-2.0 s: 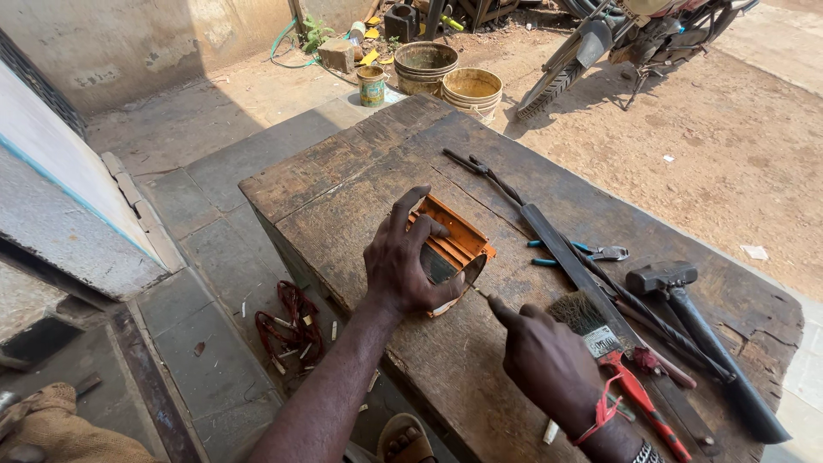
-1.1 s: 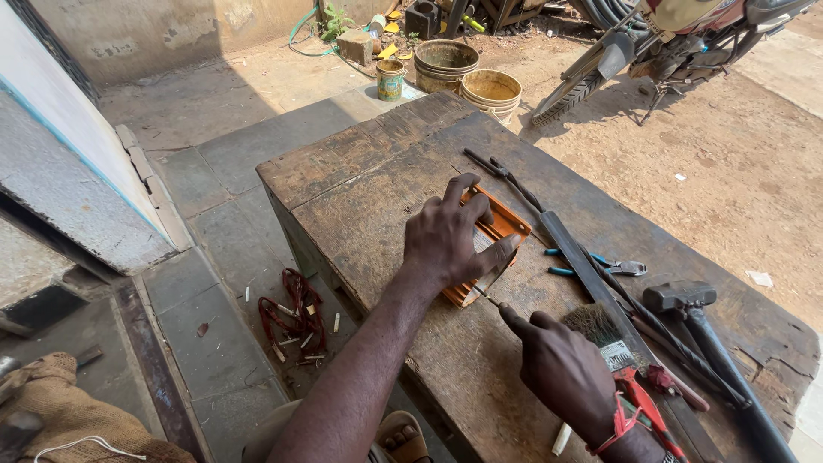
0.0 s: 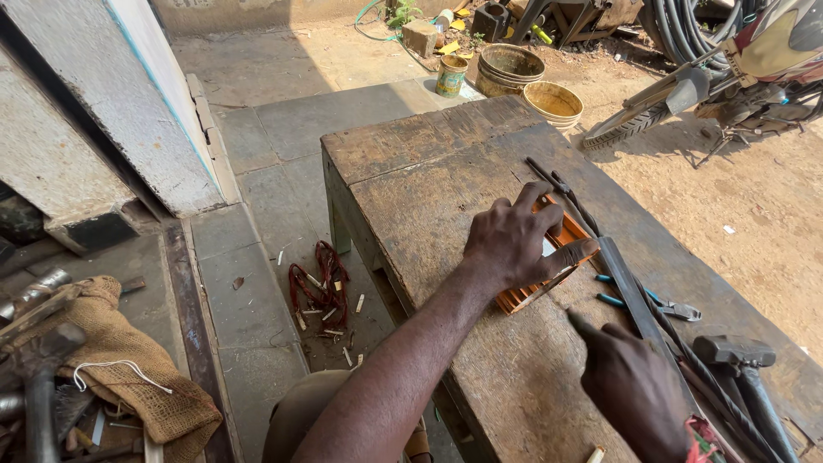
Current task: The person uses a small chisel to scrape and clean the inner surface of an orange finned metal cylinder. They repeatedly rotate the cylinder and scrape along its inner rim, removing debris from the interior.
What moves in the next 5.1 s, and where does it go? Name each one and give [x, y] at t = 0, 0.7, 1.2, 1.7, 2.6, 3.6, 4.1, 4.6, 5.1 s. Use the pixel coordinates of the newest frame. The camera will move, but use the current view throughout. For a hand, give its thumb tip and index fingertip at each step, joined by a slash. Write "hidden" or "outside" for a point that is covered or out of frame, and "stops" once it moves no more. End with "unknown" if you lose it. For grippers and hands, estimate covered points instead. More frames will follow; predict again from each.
green-handled screwdriver (chisel) with yellow shaft: [630, 376] [646, 358] [597, 398] [581, 402] [601, 399] [619, 377] [627, 384] [594, 401] [608, 354]
left hand: [588, 251]/[547, 222] [564, 247]/[545, 221] [564, 248]/[540, 226] [550, 252]/[528, 236] [538, 251]/[523, 237] [551, 248]/[535, 229] [550, 247]/[532, 231] [547, 250]/[529, 233] [529, 257]/[529, 248]
right hand: [597, 346]/[570, 309] [604, 345]/[579, 308] [586, 355]/[563, 315] [572, 364]/[551, 330] [577, 374]/[561, 336] [600, 361]/[586, 318] [589, 368]/[565, 326] [577, 376]/[551, 329] [577, 346]/[535, 325]

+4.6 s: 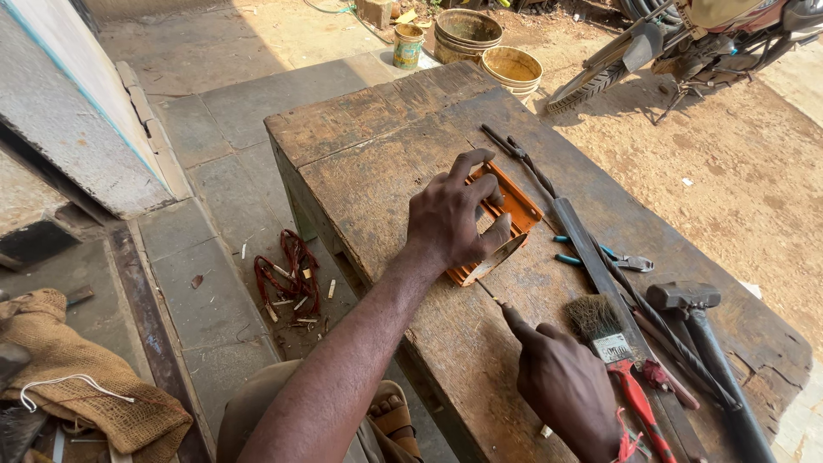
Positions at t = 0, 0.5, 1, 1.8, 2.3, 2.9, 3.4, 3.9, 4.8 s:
orange finned metal cylinder: [491, 224] [484, 229] [487, 232] [498, 225] [491, 224] [454, 250] [458, 248] [472, 216] [479, 239]
green-handled screwdriver (chisel) with yellow shaft: [556, 363] [566, 316] [551, 312] [614, 326] [598, 332] [558, 361] [585, 373] [589, 359] [582, 365]
left hand: [501, 219]/[483, 204] [482, 228]/[483, 219] [476, 221]/[478, 218] [500, 226]/[488, 211] [501, 222]/[485, 208] [484, 244]/[433, 209] [486, 277]/[455, 169] [488, 245]/[465, 168] [501, 265]/[451, 223]
right hand: [538, 340]/[512, 298] [537, 311]/[497, 295] [523, 312]/[485, 292] [575, 302]/[558, 281] [545, 304]/[530, 279] [531, 341]/[520, 319] [541, 349]/[532, 329] [551, 333]/[532, 305] [536, 329]/[517, 300]

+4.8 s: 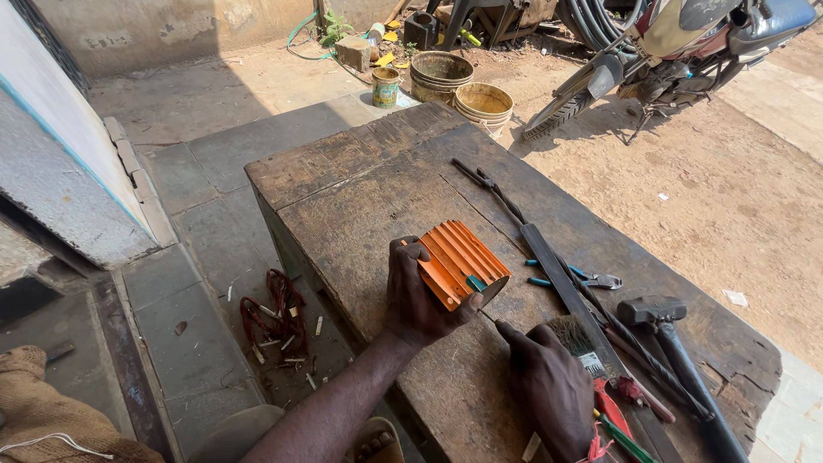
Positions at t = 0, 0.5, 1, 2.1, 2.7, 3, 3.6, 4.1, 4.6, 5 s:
orange finned metal cylinder: [457, 268] [459, 270] [463, 270] [461, 271] [464, 274] [467, 273] [471, 278] [482, 249] stops
green-handled screwdriver (chisel) with yellow shaft: [566, 388] [549, 402] [565, 397] [577, 375] [568, 369] [486, 380] [594, 379] [619, 382] [609, 369] [608, 359]
left hand: [479, 293]/[429, 253] [477, 290]/[430, 255] [475, 293]/[429, 256] [468, 289]/[428, 252] [460, 290]/[428, 244] [466, 291]/[432, 246] [485, 316]/[484, 228] [488, 268]/[467, 198] [502, 267]/[470, 221] [510, 257]/[474, 223]
right hand: [519, 354]/[500, 325] [503, 360]/[480, 342] [501, 358]/[476, 336] [517, 351]/[494, 334] [500, 344]/[478, 331] [432, 380]/[409, 363] [525, 354]/[503, 341] [555, 346]/[535, 324] [541, 331]/[529, 315] [535, 322]/[522, 308]

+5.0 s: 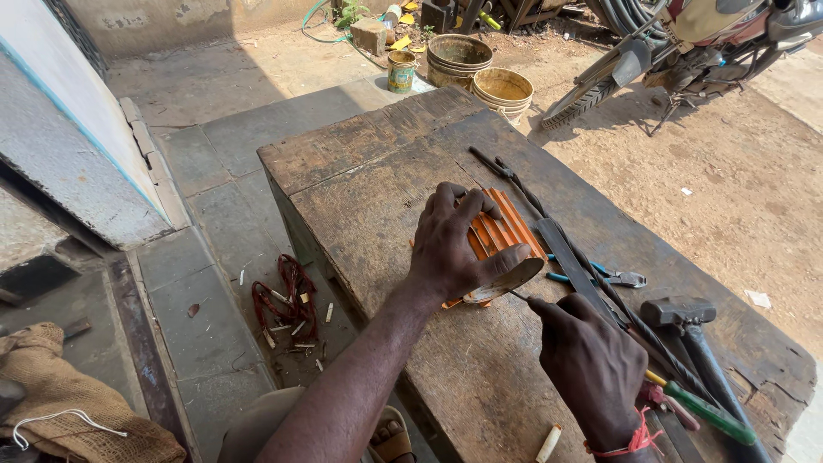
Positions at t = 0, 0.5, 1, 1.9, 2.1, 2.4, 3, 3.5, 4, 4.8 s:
orange finned metal cylinder: [491, 247] [489, 244] [489, 247] [494, 249] [496, 246] [498, 246] [498, 244] [479, 255] [464, 253] [468, 255]
green-handled screwdriver (chisel) with yellow shaft: [625, 361] [616, 317] [641, 304] [631, 321] [629, 327] [618, 331] [623, 332] [548, 345] [543, 352] [558, 375]
left hand: [526, 251]/[488, 214] [504, 232]/[490, 216] [493, 227]/[485, 217] [503, 232]/[494, 219] [504, 233]/[494, 219] [505, 233]/[495, 220] [503, 225]/[493, 213] [463, 238]/[461, 227] [434, 244]/[433, 225] [435, 249]/[436, 228]
right hand: [549, 320]/[536, 305] [555, 309]/[514, 293] [561, 303]/[522, 292] [561, 306]/[523, 296] [567, 307]/[529, 297] [557, 309]/[523, 298] [561, 309]/[526, 298] [492, 326]/[477, 316] [490, 324]/[466, 311] [501, 345]/[479, 330]

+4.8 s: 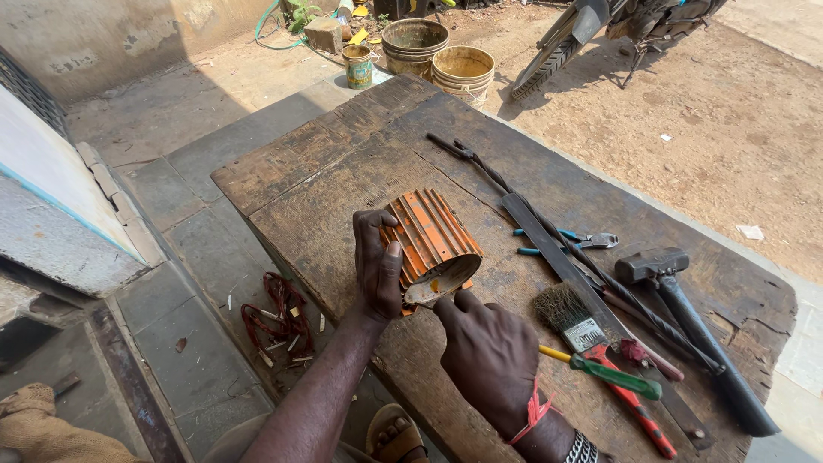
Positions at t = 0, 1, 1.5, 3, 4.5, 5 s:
green-handled screwdriver (chisel) with yellow shaft: [538, 347] [530, 370] [539, 365] [521, 366] hidden hidden
left hand: [395, 246]/[395, 225] [397, 245]/[397, 226] [395, 246]/[394, 227] [396, 248]/[390, 228] [76, 418]/[48, 422] unknown
right hand: [478, 328]/[456, 317] [482, 324]/[465, 305] [474, 325]/[460, 309] [471, 310]/[451, 292] [283, 404]/[270, 386] [155, 425]/[160, 420]

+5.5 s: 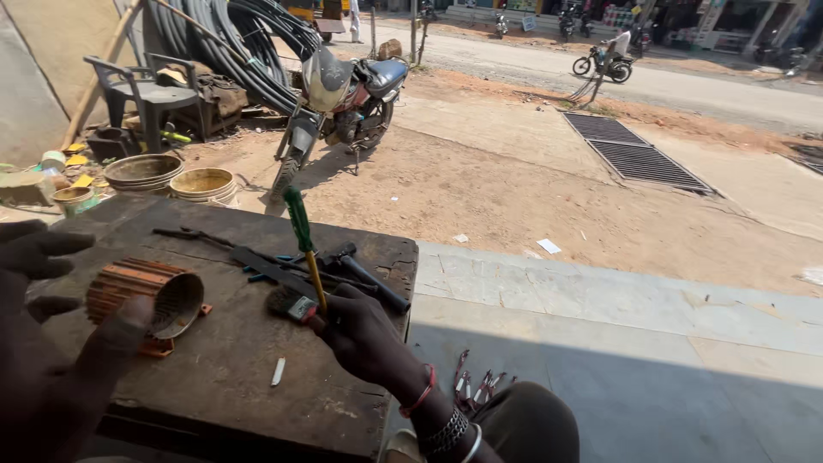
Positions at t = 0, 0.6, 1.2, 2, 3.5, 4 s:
orange finned metal cylinder: [147, 302] [147, 302] [437, 257] [438, 256] [446, 266] [444, 269]
green-handled screwdriver (chisel) with yellow shaft: [312, 265] [619, 417] [570, 348] [529, 335] [529, 341] [548, 339]
left hand: [182, 268]/[115, 204] [463, 264]/[459, 226] [495, 251]/[495, 256] [458, 218]/[474, 226] [453, 234]/[465, 226] [455, 234]/[467, 226]
right hand: [305, 320]/[319, 321] [584, 394]/[575, 388] [504, 319]/[514, 311] [492, 332]/[492, 321] [484, 336]/[477, 322] [492, 326]/[489, 319]

